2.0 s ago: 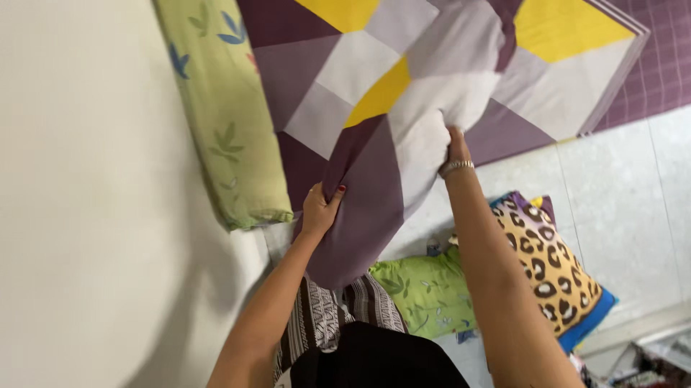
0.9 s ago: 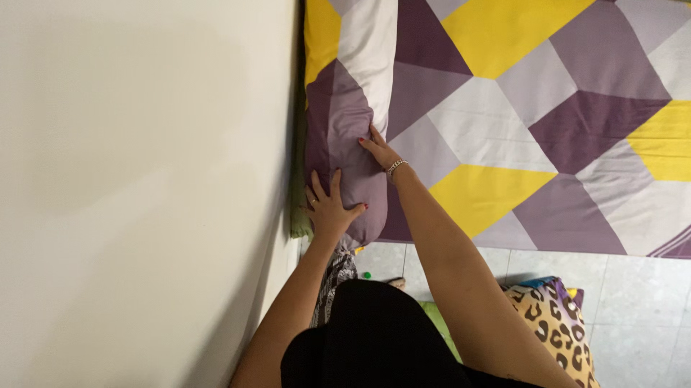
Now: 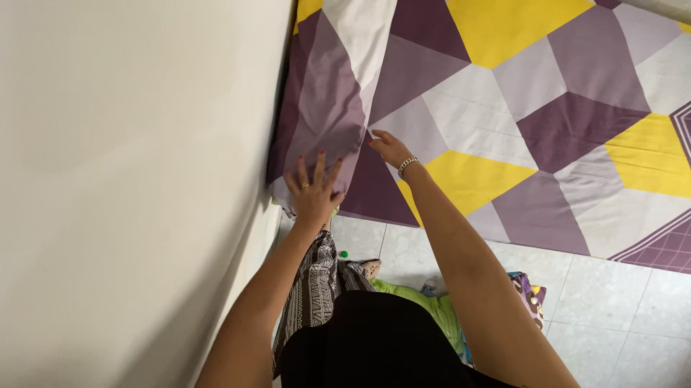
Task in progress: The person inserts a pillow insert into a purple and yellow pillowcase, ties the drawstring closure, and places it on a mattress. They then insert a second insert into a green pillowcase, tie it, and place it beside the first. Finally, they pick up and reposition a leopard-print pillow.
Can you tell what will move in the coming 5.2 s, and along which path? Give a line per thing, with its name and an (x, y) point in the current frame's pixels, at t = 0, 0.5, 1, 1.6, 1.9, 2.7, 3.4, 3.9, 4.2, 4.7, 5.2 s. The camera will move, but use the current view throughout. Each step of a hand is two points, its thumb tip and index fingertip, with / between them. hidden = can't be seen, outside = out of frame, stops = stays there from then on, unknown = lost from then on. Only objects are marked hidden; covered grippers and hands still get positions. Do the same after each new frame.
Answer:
purple and yellow bolster pillow: (333, 65) (309, 60) (321, 66) (299, 93) (294, 93) (303, 73) (340, 40) outside stops
left hand: (342, 197)/(338, 163) (317, 203)/(308, 163) (330, 99)/(315, 60) (325, 15)/outside (321, 11)/outside (301, 78)/(292, 41) (323, 186)/(325, 149) (482, 186)/(496, 153) (499, 190)/(513, 162) (501, 192)/(512, 175) (497, 217)/(503, 205)
right hand: (372, 143)/(372, 131) (376, 147)/(376, 141) (355, 123)/(367, 102) (281, 102)/(303, 67) (284, 110)/(302, 78) (301, 128)/(316, 108) (382, 189)/(382, 184) (483, 231)/(488, 223) (499, 247)/(508, 245) (485, 267)/(487, 271) (466, 287)/(460, 287)

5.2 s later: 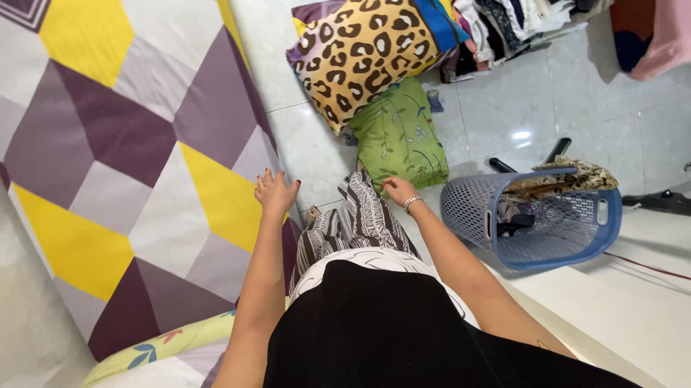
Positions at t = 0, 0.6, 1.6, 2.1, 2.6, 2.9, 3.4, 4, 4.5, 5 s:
green leaf-print rectangular pillow: (397, 135) (397, 135) (397, 135) (380, 150) (382, 154) (390, 152) (420, 134) (449, 66) (464, 69) (434, 71)
left hand: (298, 184)/(281, 172) (315, 129)/(302, 118) (318, 130)/(313, 120) (328, 132)/(327, 119) (326, 135)/(326, 124) (328, 144)/(325, 136) (360, 122)/(356, 131) (371, 70)/(390, 70) (375, 67)/(401, 72) (363, 71)/(389, 72)
right hand: (380, 183)/(382, 178) (381, 137)/(381, 138) (372, 150)/(370, 152) (362, 175)/(344, 176) (356, 183)/(354, 182) (380, 181)/(377, 181) (391, 172)/(386, 176) (414, 85)/(423, 64) (439, 42)/(446, 24) (428, 23)/(436, 4)

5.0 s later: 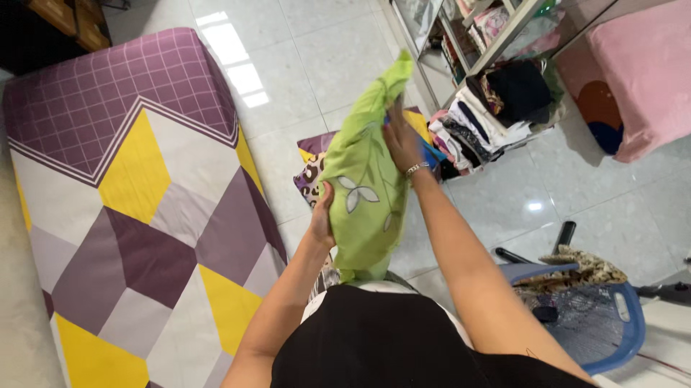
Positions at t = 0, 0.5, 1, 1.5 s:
green leaf-print rectangular pillow: (365, 178) (347, 150) (358, 169) (372, 173)
left hand: (322, 180)/(354, 177) (264, 129)/(302, 114) (319, 173)/(317, 169) (351, 164)/(354, 169)
right hand: (394, 127)/(400, 110) (422, 117)/(406, 119) (411, 128)/(415, 128) (370, 150)/(368, 126)

